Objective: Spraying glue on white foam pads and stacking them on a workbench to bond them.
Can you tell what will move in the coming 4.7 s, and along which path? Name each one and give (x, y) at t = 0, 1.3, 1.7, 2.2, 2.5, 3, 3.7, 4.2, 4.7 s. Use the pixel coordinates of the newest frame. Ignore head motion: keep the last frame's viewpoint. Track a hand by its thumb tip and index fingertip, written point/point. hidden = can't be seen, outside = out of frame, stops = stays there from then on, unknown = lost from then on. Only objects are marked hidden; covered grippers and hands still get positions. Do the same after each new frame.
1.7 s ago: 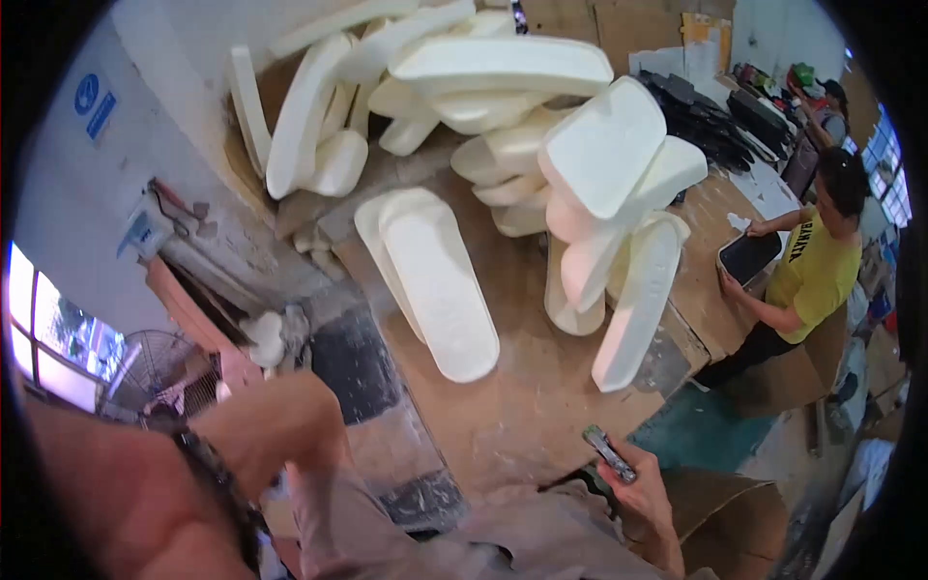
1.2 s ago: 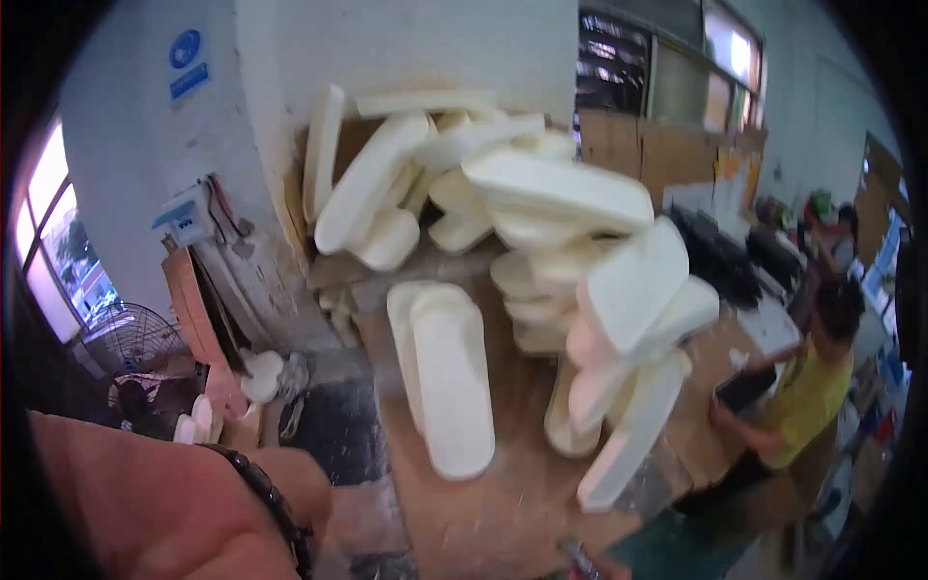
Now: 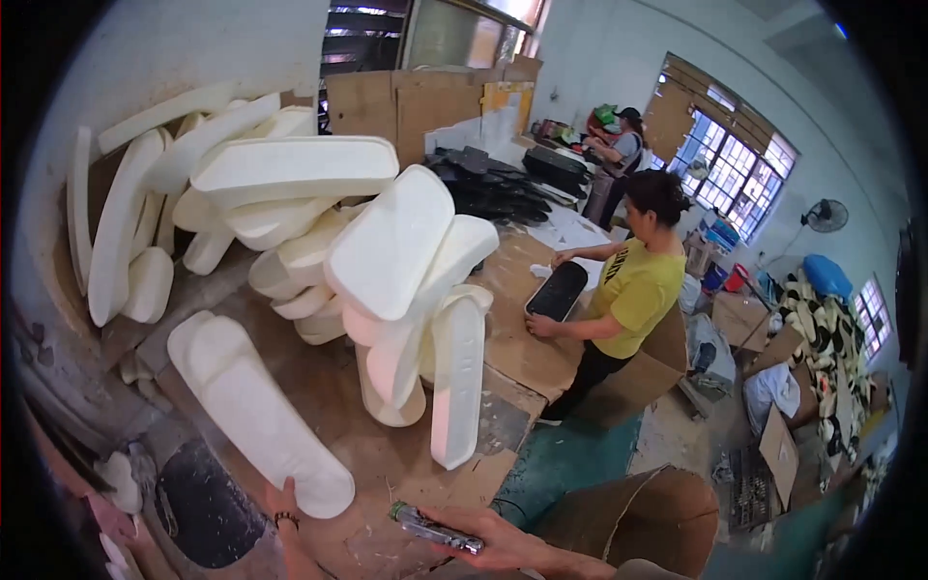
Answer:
metal glue spray gun: (438, 531) (429, 529) (443, 516) (462, 525) (468, 535) (484, 544) (495, 527) (505, 526) (515, 528)
white foam pad: (278, 435) (295, 442) (295, 440) (293, 440) (295, 440) (232, 389) (231, 392) (229, 394) (222, 414)
left hand: (292, 479)/(273, 470) (290, 461)/(270, 456) (290, 458)/(270, 456) (289, 458)/(270, 457) (285, 459)/(269, 451) (242, 418)/(218, 409) (237, 412)/(217, 405) (233, 414)/(215, 406) (232, 437)/(212, 429)
right hand: (440, 547)/(422, 510) (431, 541)/(408, 497) (439, 540)/(425, 495) (455, 547)/(446, 499) (461, 556)/(451, 508) (486, 555)/(463, 519) (496, 548)/(478, 506) (504, 544)/(486, 502) (510, 547)/(498, 503)

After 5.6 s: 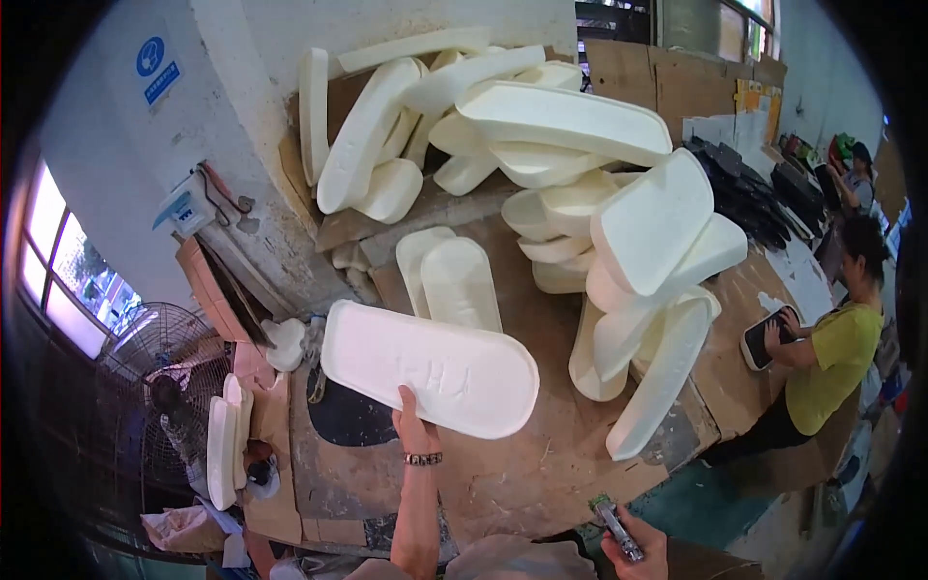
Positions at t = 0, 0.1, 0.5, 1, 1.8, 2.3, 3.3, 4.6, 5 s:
metal glue spray gun: (618, 529) (617, 527) (603, 524) (599, 502) (589, 492) (569, 490) (607, 519) (592, 518) (597, 505)
white foam pad: (429, 370) (428, 348) (417, 24) hidden hidden hidden hidden hidden hidden
white foam pad: (461, 287) (461, 287) (461, 287) (461, 287) (448, 324) (441, 343) (426, 315) (432, 316) (429, 331)
left hand: (404, 385)/(407, 374) (395, 364)/(403, 349) (462, 42)/(471, 63) (494, 489)/(496, 481) (448, 348)/(431, 335) (438, 369)/(427, 363) (434, 335)/(417, 326) (432, 336)/(414, 328) (428, 348)/(416, 339)
right hand: (611, 541)/(615, 515) (612, 539)/(613, 517) (599, 529)/(604, 518) (584, 521)/(598, 478) (568, 507)/(596, 459) (550, 510)/(569, 458) (592, 541)/(602, 488) (588, 536)/(594, 486) (586, 516)/(596, 482)

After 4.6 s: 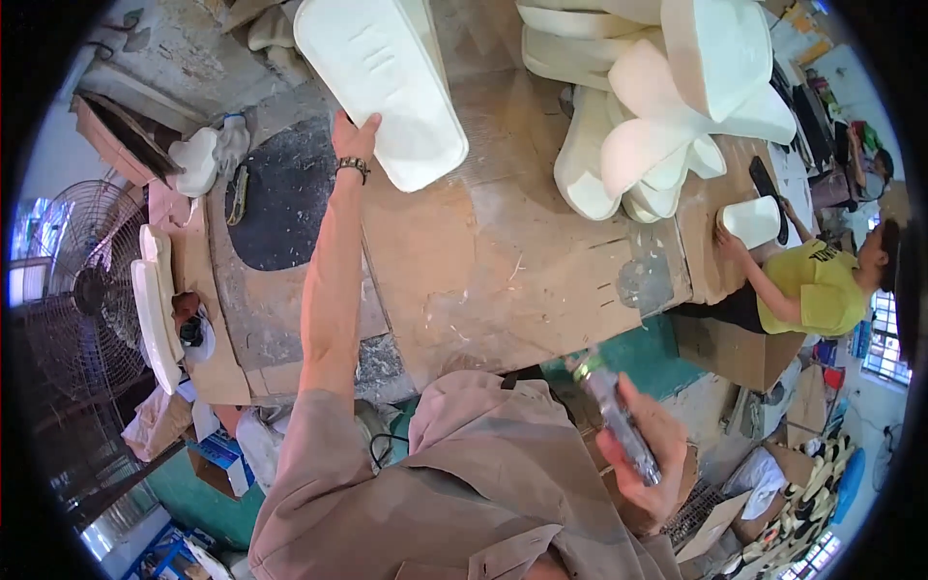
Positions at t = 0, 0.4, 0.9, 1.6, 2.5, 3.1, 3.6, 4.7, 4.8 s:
metal glue spray gun: (618, 420) (606, 382) (546, 341) (542, 345) (611, 457) (607, 455) (615, 441) stops
white foam pad: (383, 78) (377, 98) (347, 116) (369, 65) (370, 151) (365, 151) (364, 166) (664, 238) (640, 225)
left hand: (377, 115)/(352, 107) (372, 130)/(354, 121) (346, 162)/(330, 143) (338, 162)/(323, 130) (388, 182)/(346, 178) (382, 188)/(335, 176) (393, 198)/(353, 183) (620, 252)/(598, 232) (610, 257)/(594, 243)
right hand: (608, 442)/(625, 375) (590, 394)/(608, 351) (544, 348)/(550, 338) (539, 350)/(545, 346) (605, 470)/(626, 420) (597, 477)/(613, 424) (604, 452)/(631, 406) stops

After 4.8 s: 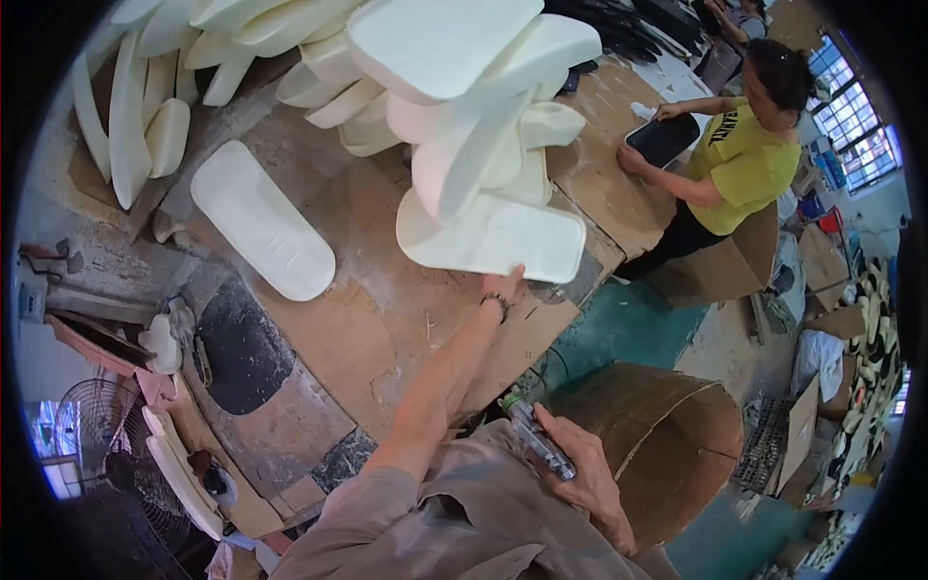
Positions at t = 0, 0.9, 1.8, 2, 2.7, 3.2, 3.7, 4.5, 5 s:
metal glue spray gun: (539, 438) (364, 390) (376, 345) (385, 360) (398, 393) (406, 400) (411, 390) (470, 423) (494, 398)
white foam pad: (492, 236) (513, 244) stops
white foam pad: (262, 220) (262, 220) (262, 220) (262, 220) (258, 229) (241, 262) (245, 256) (232, 313) (221, 315)
left hand: (525, 271)/(509, 266) (398, 373)/(396, 369) (373, 335)/(371, 331) (322, 290)/(315, 290) (287, 259)/(266, 255) (269, 283)/(246, 285) (270, 277)/(248, 280) (256, 335)/(253, 326) (262, 342)/(251, 331)
right hand: (543, 455)/(543, 403) (396, 405)/(371, 335) (411, 376)/(420, 297) (425, 391)/(448, 310) (456, 436)/(454, 365) (472, 440)/(454, 374) (483, 433)/(471, 369) (501, 445)/(492, 385) (499, 417)/(499, 375)

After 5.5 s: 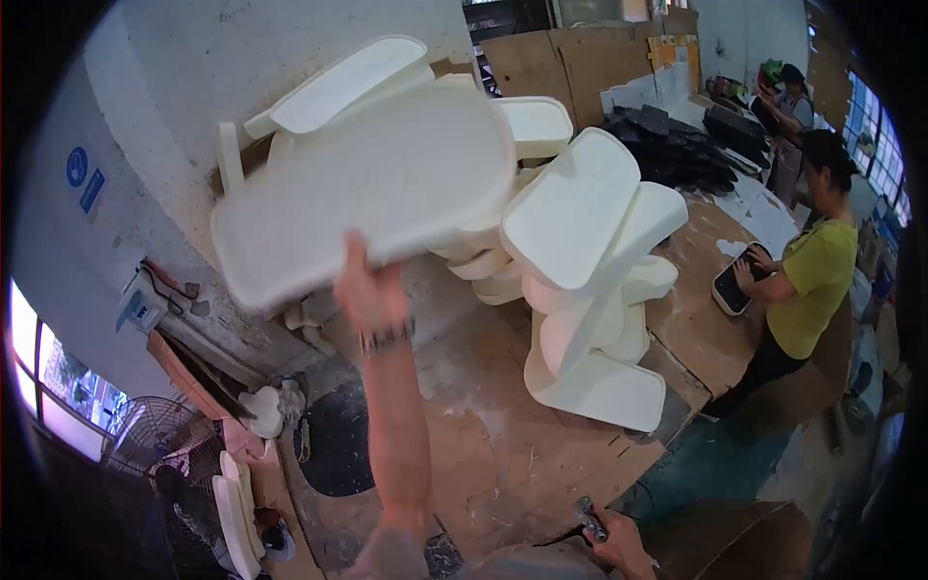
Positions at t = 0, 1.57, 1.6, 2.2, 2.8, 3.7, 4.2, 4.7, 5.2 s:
metal glue spray gun: (592, 521) (445, 555) (439, 558) (359, 468) stops
left hand: (351, 233)/(355, 220) (456, 538)/(468, 543) (452, 539)/(464, 545) (397, 510)/(395, 512) outside/(493, 561) outside outside unknown
right hand: (587, 534)/(595, 505) (554, 520)/(555, 497) (556, 519)/(556, 496) (522, 546)/(525, 527) outside outside outside unknown

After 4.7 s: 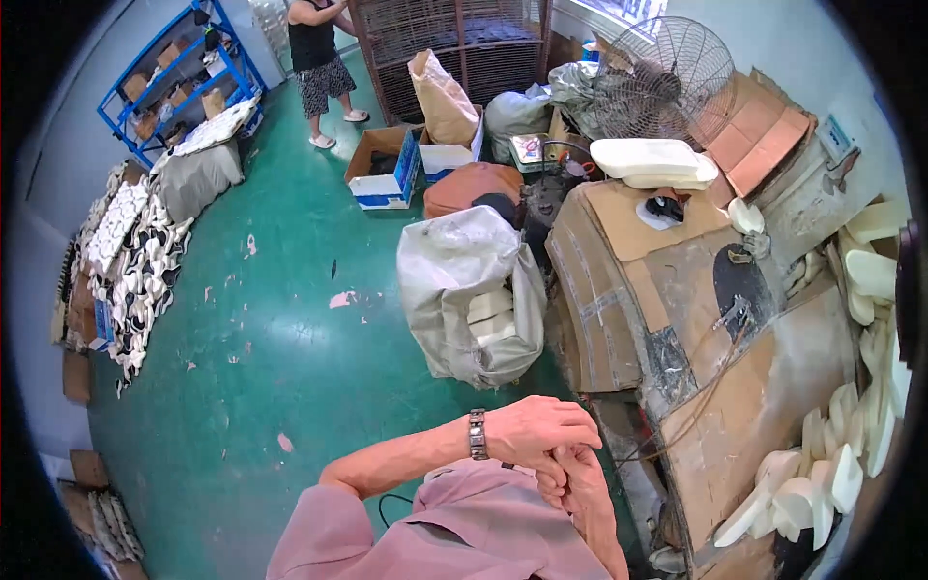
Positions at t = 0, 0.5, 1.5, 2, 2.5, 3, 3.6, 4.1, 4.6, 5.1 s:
white woven sack of foam pads: (471, 297) (471, 297) (471, 297) (471, 297) (471, 297) (471, 297) (471, 297) (469, 289) (453, 270) (452, 305)
left hand: (559, 477)/(594, 447) (550, 378)/(576, 343) (543, 254)/(561, 244) (444, 236)/(461, 225) (454, 267)/(475, 258) (462, 280)/(481, 273) (464, 259)/(473, 236) (480, 313)/(483, 309) (421, 208)/(403, 196) (417, 233)/(399, 219)
right hand: (562, 441)/(553, 454) (549, 358)/(536, 373) (526, 256)/(519, 273) (447, 228)/(439, 244) (448, 256)/(445, 269) (459, 274)/(456, 283) (495, 291)/(482, 299) (491, 254)/(489, 267) (460, 190)/(460, 197) (388, 304)/(390, 302)

